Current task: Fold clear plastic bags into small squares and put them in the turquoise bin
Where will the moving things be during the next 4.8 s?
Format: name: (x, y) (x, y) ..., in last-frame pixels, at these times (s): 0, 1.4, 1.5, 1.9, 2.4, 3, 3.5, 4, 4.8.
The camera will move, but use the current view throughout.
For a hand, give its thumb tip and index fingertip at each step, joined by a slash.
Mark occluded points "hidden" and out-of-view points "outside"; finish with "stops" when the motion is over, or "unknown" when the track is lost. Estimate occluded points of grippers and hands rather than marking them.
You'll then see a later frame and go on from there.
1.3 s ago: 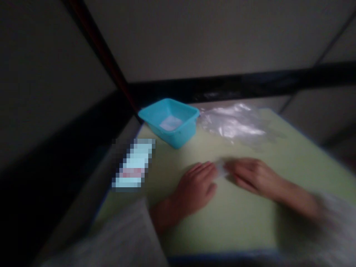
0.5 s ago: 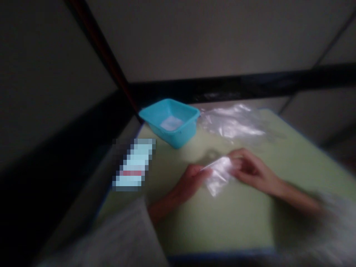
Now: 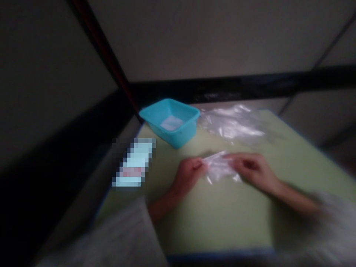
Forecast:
folded clear plastic bag: (220, 168) (219, 170) (218, 169) (218, 168) (219, 164) (217, 168) (228, 165) (223, 133) (212, 153)
turquoise plastic bin: (171, 122) (171, 122) (171, 122) (171, 122) (171, 122) (171, 123) (178, 123) (209, 132) (224, 143)
left hand: (209, 166)/(210, 166) (214, 177)/(214, 159) (214, 177)/(214, 158) (214, 175)/(213, 154) (203, 160)/(196, 146) (167, 134)/(164, 140) (166, 140)/(163, 146) (183, 158)/(180, 162) (193, 170)/(186, 173)
right hand: (229, 165)/(222, 161) (225, 174)/(216, 161) (225, 174)/(216, 159) (225, 173)/(217, 157) (227, 168)/(219, 153) (225, 171)/(217, 157) (234, 162)/(225, 152) (234, 122)/(220, 116) (212, 149)/(197, 128)

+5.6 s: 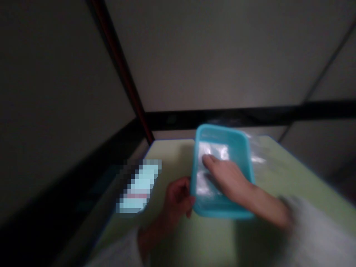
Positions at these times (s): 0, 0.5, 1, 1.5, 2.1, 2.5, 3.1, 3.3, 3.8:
folded clear plastic bag: (212, 174) (211, 172) (211, 172) (209, 174) (208, 173) (209, 173) (209, 168) (195, 157) (179, 149)
turquoise plastic bin: (224, 172) (222, 172) (221, 172) (219, 172) (219, 171) (219, 172) (213, 163) (195, 151) (180, 147)
left hand: (198, 199)/(189, 201) (198, 198)/(188, 199) (196, 196)/(188, 197) (194, 194)/(186, 194) (194, 194)/(186, 194) (194, 193)/(186, 194) (187, 184)/(183, 185) (180, 173)/(178, 173) (173, 159)/(169, 165)
right hand: (212, 170)/(205, 167) (209, 172)/(207, 175) (207, 188)/(201, 170) (211, 192)/(199, 175) (207, 189)/(201, 177) (208, 189)/(201, 176) (226, 162)/(218, 163) (218, 162)/(215, 164) (234, 174)/(230, 174)

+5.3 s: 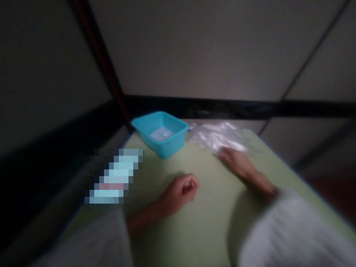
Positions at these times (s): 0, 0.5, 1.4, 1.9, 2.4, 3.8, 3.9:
clear plastic bag: hidden (221, 142) (211, 158) (203, 208) (205, 208) (204, 204) (206, 203)
left hand: (197, 191)/(196, 192) (197, 191)/(195, 194) (180, 169)/(180, 157) (183, 159)/(195, 162) (189, 176)/(181, 157) (171, 169)/(177, 158) (176, 170)/(181, 162)
right hand: (221, 155)/(220, 151) (224, 156)/(224, 147) (216, 177)/(213, 180) (222, 168)/(225, 173) (218, 168)/(220, 165) (236, 170)/(229, 157) (236, 168)/(230, 155)

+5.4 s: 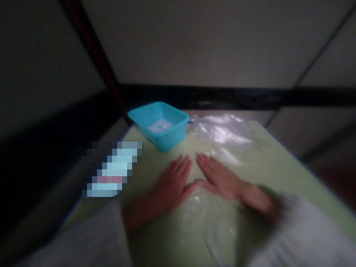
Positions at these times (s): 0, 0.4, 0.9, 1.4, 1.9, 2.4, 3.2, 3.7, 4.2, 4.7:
clear plastic bag: (207, 197) (207, 197) (207, 197) (207, 197) (207, 197) (205, 191) (202, 186) stops
right hand: (197, 185)/(196, 160) (205, 174)/(204, 152) (214, 164)/(215, 146) (197, 195)/(193, 165) (214, 174)/(208, 154) (212, 165)/(214, 149) (208, 175)/(205, 156) (208, 171)/(205, 155) (197, 183)/(193, 163) (218, 167)/(215, 151)

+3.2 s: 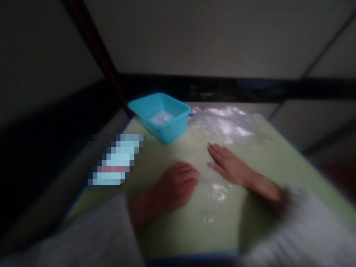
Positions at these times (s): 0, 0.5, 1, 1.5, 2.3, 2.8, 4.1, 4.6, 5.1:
left hand: (193, 183)/(197, 188) (181, 167)/(187, 170) (201, 187)/(198, 163) (201, 187)/(197, 162) outside/(236, 233) outside/(238, 241) unknown
right hand: (209, 167)/(207, 149) (209, 163)/(206, 148) (199, 175)/(195, 155) (219, 160)/(217, 144) (203, 186)/(193, 162) (208, 184)/(198, 160) (215, 172)/(209, 152) (211, 173)/(203, 155) (219, 158)/(215, 143)

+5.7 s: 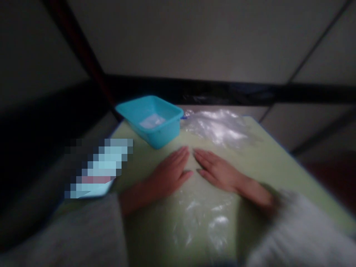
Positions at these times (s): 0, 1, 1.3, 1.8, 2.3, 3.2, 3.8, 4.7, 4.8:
left hand: (191, 172)/(190, 153) (191, 174)/(184, 152) (192, 175)/(184, 152) (207, 208)/(215, 187) outside/(240, 263) outside/(246, 265) (199, 199)/(202, 172) (189, 171)/(190, 154) (189, 172)/(190, 155)
right hand: (199, 174)/(192, 155) (210, 172)/(208, 149) (207, 185)/(201, 158) (209, 182)/(202, 157) (211, 181)/(203, 158) (216, 167)/(211, 149) (204, 180)/(197, 158) (198, 179)/(193, 156) (196, 180)/(192, 156)

